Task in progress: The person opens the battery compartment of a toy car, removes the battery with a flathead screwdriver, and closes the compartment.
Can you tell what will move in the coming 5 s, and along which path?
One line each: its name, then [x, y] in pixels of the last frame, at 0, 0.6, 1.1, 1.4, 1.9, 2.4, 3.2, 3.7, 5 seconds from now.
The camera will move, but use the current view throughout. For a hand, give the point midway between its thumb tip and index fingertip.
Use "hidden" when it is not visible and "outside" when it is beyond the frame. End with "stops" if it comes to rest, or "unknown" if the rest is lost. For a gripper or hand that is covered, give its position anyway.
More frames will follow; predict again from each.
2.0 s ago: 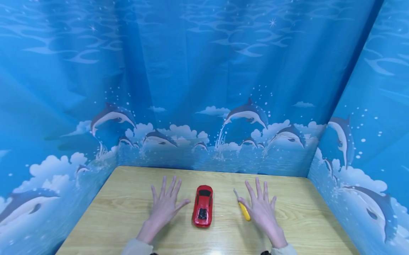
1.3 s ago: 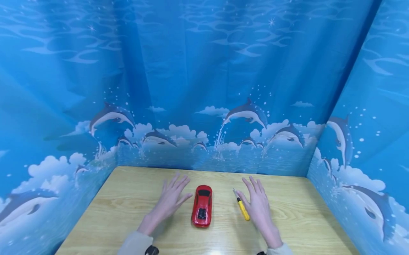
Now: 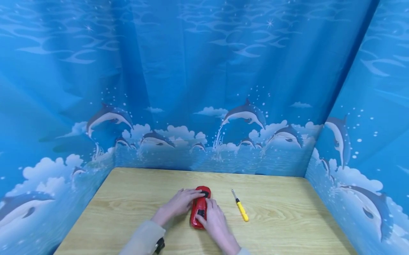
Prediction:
red toy car: [201, 207] [200, 207] [201, 207] [202, 209] [201, 211] [202, 212] [203, 211] [203, 215] [207, 209]
left hand: [198, 199] [197, 200] [197, 202] [198, 204] [198, 207] [199, 208] [199, 210] [197, 214] [201, 205]
right hand: [200, 207] [198, 208] [199, 210] [201, 211] [204, 215] [205, 216] [204, 213] [207, 216] [216, 211]

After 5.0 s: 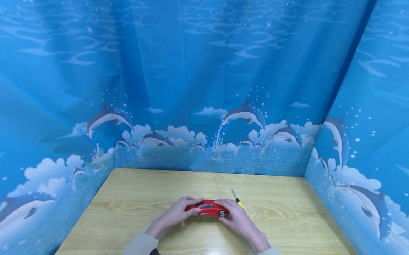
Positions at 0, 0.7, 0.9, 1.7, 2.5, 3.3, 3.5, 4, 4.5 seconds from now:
red toy car: [207, 208] [208, 200] [208, 198] [210, 189] [210, 187] [210, 197] [210, 200] [210, 202] [210, 204]
black battery cover: hidden hidden hidden hidden [211, 188] [210, 197] [210, 199] [210, 202] [210, 203]
left hand: [201, 205] [199, 196] [198, 194] [201, 187] [201, 186] [199, 190] [198, 192] [198, 197] [198, 198]
right hand: [217, 211] [220, 200] [219, 198] [222, 188] [223, 179] [221, 191] [221, 194] stops

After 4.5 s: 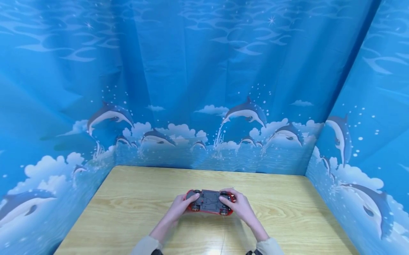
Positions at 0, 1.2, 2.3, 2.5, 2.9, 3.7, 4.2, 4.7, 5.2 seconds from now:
red toy car: [210, 202] [208, 207] [208, 208] [208, 208] [207, 208] [206, 209] stops
black battery cover: [211, 201] [209, 207] [210, 206] [210, 205] [212, 205] [213, 206] [217, 204] [220, 201] [223, 199]
left hand: [198, 196] [199, 200] [198, 200] [199, 200] [199, 200] [195, 204] [194, 205] [194, 206] [192, 202]
right hand: [219, 195] [202, 198] [202, 197] [202, 199] [203, 197] [206, 198] [211, 196] [218, 194] [224, 192]

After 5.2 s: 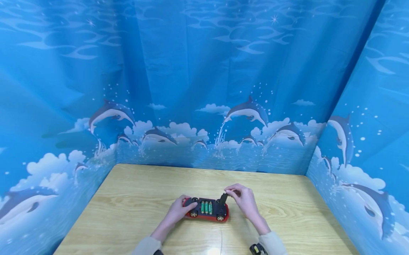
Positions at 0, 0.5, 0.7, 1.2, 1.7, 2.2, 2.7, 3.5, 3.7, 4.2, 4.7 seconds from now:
black battery cover: [224, 198] [230, 198] [231, 198] [234, 203] [237, 210] [238, 215] [237, 221] stops
left hand: [193, 201] [192, 202] [193, 202] [193, 201] [193, 201] [194, 201] [199, 203] [199, 207] stops
right hand: [225, 191] [232, 190] [234, 190] [237, 195] [239, 202] [240, 207] [239, 213] [241, 199] [240, 199] [240, 202] [241, 202]

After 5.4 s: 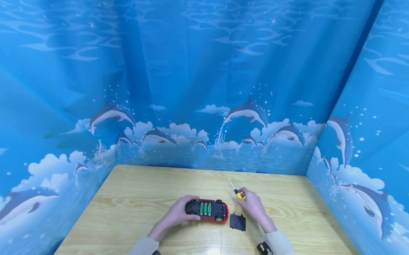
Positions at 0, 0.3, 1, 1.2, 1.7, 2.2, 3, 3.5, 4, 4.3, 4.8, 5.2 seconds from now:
yellow-handled screwdriver: [240, 196] [237, 197] [229, 200] [229, 201] [230, 201] [232, 199] [232, 195] [232, 194] [230, 195] [229, 196] [228, 196] [225, 195]
left hand: [199, 208] [197, 207] [190, 201] [189, 199] [193, 195] [198, 193] [201, 195] [206, 208] stops
right hand: [238, 196] [234, 197] [226, 201] [226, 202] [228, 202] [229, 200] [229, 197] [229, 195] [229, 196] [228, 197] [226, 198] [223, 197]

